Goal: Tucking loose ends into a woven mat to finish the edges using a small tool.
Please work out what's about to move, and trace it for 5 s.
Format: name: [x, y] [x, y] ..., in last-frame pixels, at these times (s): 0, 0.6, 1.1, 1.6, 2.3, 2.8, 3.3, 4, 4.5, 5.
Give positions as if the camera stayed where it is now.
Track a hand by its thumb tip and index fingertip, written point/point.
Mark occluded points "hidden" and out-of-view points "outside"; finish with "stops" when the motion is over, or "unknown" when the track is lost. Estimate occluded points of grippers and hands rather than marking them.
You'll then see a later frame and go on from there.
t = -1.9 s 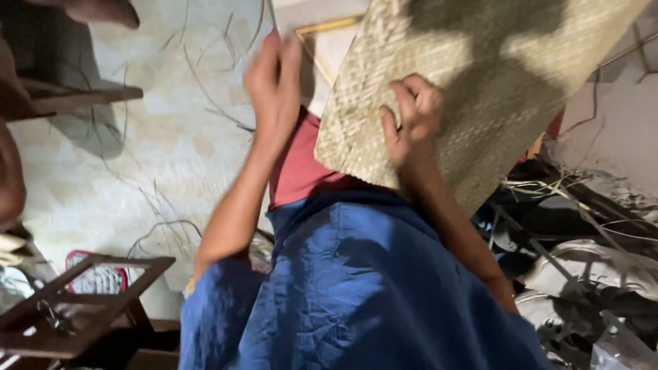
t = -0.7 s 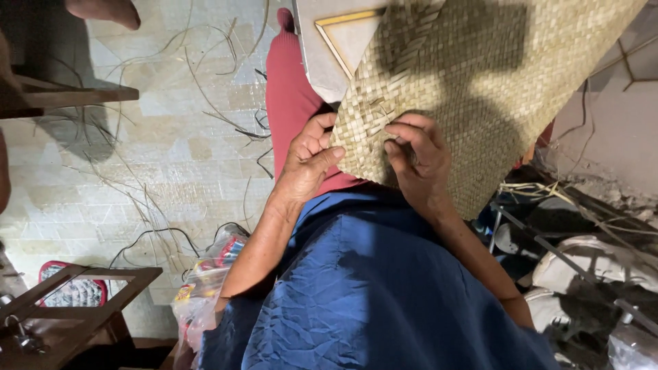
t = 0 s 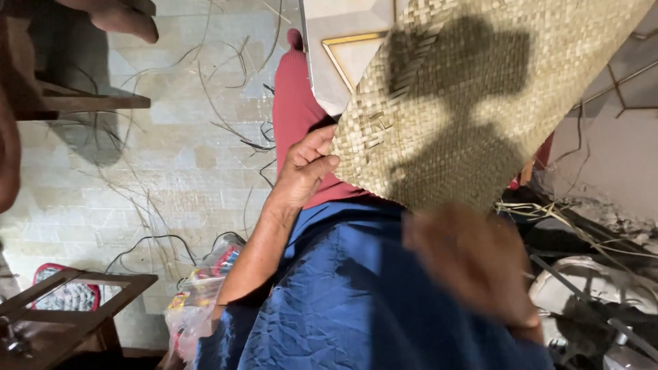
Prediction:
woven straw mat: [483, 98] [479, 110] [472, 109] [484, 109] [470, 105] [469, 106] [472, 108] stops
left hand: [342, 162]/[342, 126] [342, 162]/[349, 129] [340, 159]/[349, 131] [344, 163]/[349, 131] [339, 155]/[353, 131] [344, 153]/[356, 130] [358, 156]/[352, 168] [353, 144]/[353, 158] [367, 148]/[369, 134] [368, 147]/[372, 133]
right hand: [410, 201]/[408, 189] [379, 172]/[380, 157] [370, 179]/[376, 159] [391, 166]/[403, 139] [385, 161]/[384, 156] [376, 166]/[384, 157] [385, 153]/[391, 154] [390, 155]/[389, 157] [399, 153]/[402, 137] [396, 165]/[397, 143]

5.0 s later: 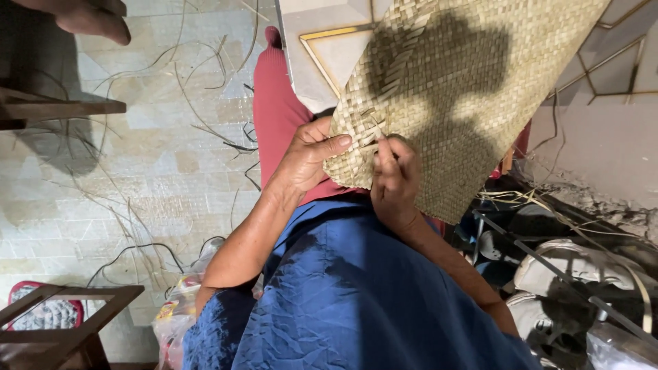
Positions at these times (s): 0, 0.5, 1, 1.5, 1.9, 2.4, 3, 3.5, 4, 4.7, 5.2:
left hand: [352, 140]/[355, 126] [354, 142]/[354, 131] [354, 141]/[329, 160] [354, 143]/[338, 161] [345, 138]/[339, 153] [348, 139]/[332, 155] [370, 140]/[333, 150] [363, 131]/[354, 139] [373, 138]/[371, 122] [364, 130]/[350, 144] [360, 129]/[346, 145]
right hand: [381, 157]/[381, 135] [363, 149]/[370, 139] [371, 142]/[384, 144] [378, 143]/[388, 145] [376, 140]/[383, 140] [367, 137]/[376, 130] [380, 134]/[384, 138] [383, 133]/[382, 136] [372, 142]/[383, 132] [388, 129]/[392, 136] [383, 131]/[387, 135]

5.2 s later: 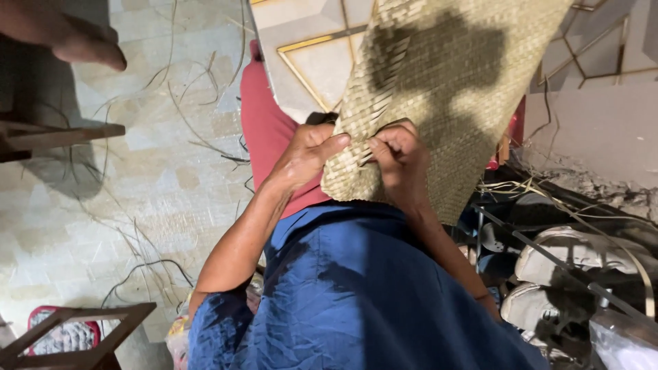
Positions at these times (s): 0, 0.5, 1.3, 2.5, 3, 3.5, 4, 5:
left hand: [347, 138]/[335, 155] [358, 137]/[344, 149] [356, 138]/[341, 152] [349, 132]/[341, 145] [358, 154]/[359, 142] [357, 153]/[359, 138] [356, 143]/[355, 142] [365, 124]/[369, 122]
right hand: [368, 140]/[373, 143] [363, 141]/[368, 141] [368, 140]/[373, 141] [378, 134]/[378, 141] [373, 143]/[381, 139] [371, 144]/[384, 126] [366, 137]/[373, 137] [382, 133]/[385, 134]

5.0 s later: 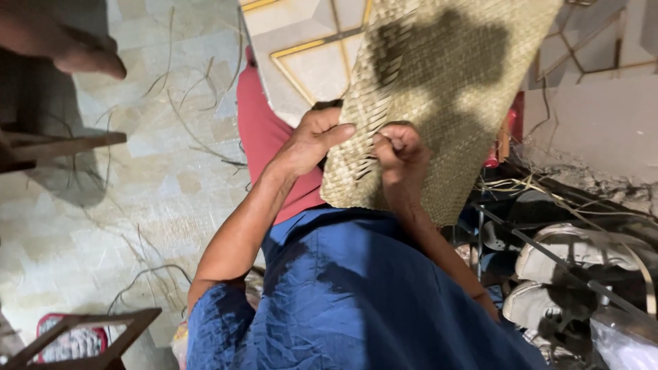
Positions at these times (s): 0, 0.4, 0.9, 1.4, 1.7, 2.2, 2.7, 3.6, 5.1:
left hand: [361, 126]/[365, 124] [360, 128]/[344, 142] [362, 132]/[330, 146] [351, 121]/[356, 129] [364, 126]/[353, 140] [359, 131]/[346, 147] [360, 126]/[350, 137] [361, 124]/[353, 135] [369, 131]/[353, 144]
right hand: [378, 135]/[381, 135] [368, 138]/[377, 134] [383, 127]/[383, 136] [380, 133]/[386, 131] [377, 127]/[384, 133] [387, 129]/[387, 142] [386, 135]/[392, 127] [380, 139]/[393, 131] [383, 134]/[394, 138]

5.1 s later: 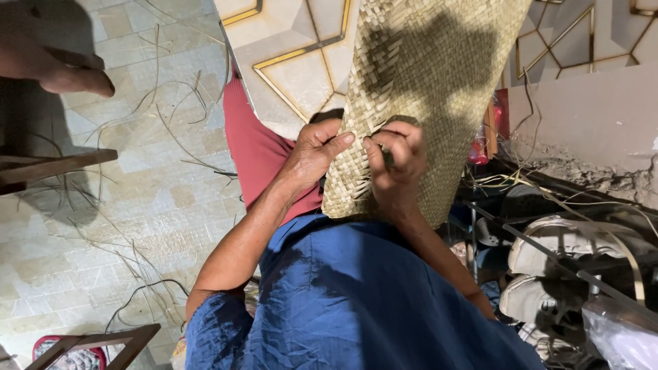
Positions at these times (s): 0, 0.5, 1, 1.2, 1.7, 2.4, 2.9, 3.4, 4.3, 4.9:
left hand: [353, 136]/[339, 150] [357, 130]/[338, 150] [360, 137]/[329, 151] [359, 126]/[340, 143] [359, 130]/[334, 146] [366, 134]/[334, 151] [374, 116]/[359, 134] [369, 124]/[352, 141] [374, 119]/[357, 136] [380, 120]/[357, 136]
right hand: [367, 138]/[377, 142] [368, 134]/[379, 141] [382, 130]/[382, 142] [384, 133]/[386, 141] [376, 140]/[384, 130] [391, 122]/[388, 134] [388, 131]/[394, 135] [379, 130]/[386, 127] [389, 123]/[392, 136] [383, 124]/[393, 117]

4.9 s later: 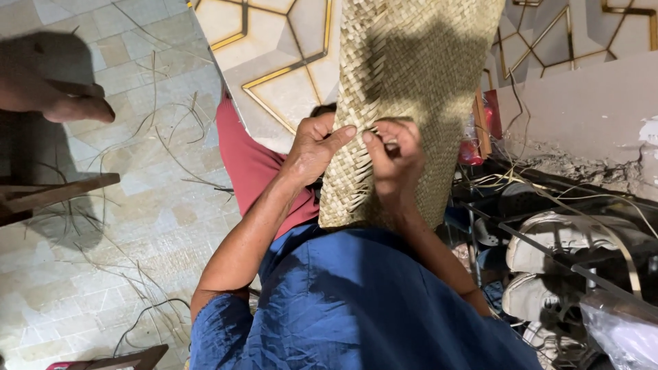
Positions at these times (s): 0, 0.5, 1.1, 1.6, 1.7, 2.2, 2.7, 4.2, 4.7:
woven straw mat: [406, 111] [407, 115] [407, 112] [408, 107] [409, 108] [411, 108] [410, 103] [414, 102] [414, 98]
left hand: [363, 130]/[343, 148] [354, 128]/[339, 149] [356, 123]/[340, 144] [362, 118]/[356, 131] [367, 116]/[360, 133] [356, 126]/[346, 145] [376, 113]/[354, 125] [375, 108]/[358, 125] [364, 105]/[352, 125]
right hand: [368, 134]/[376, 127] [368, 123]/[374, 132] [380, 126]/[383, 137] [381, 132]/[374, 122] [370, 127]/[373, 126] [380, 117]/[383, 126] [392, 117]/[386, 119] [390, 111]/[392, 118] [379, 106]/[387, 104]

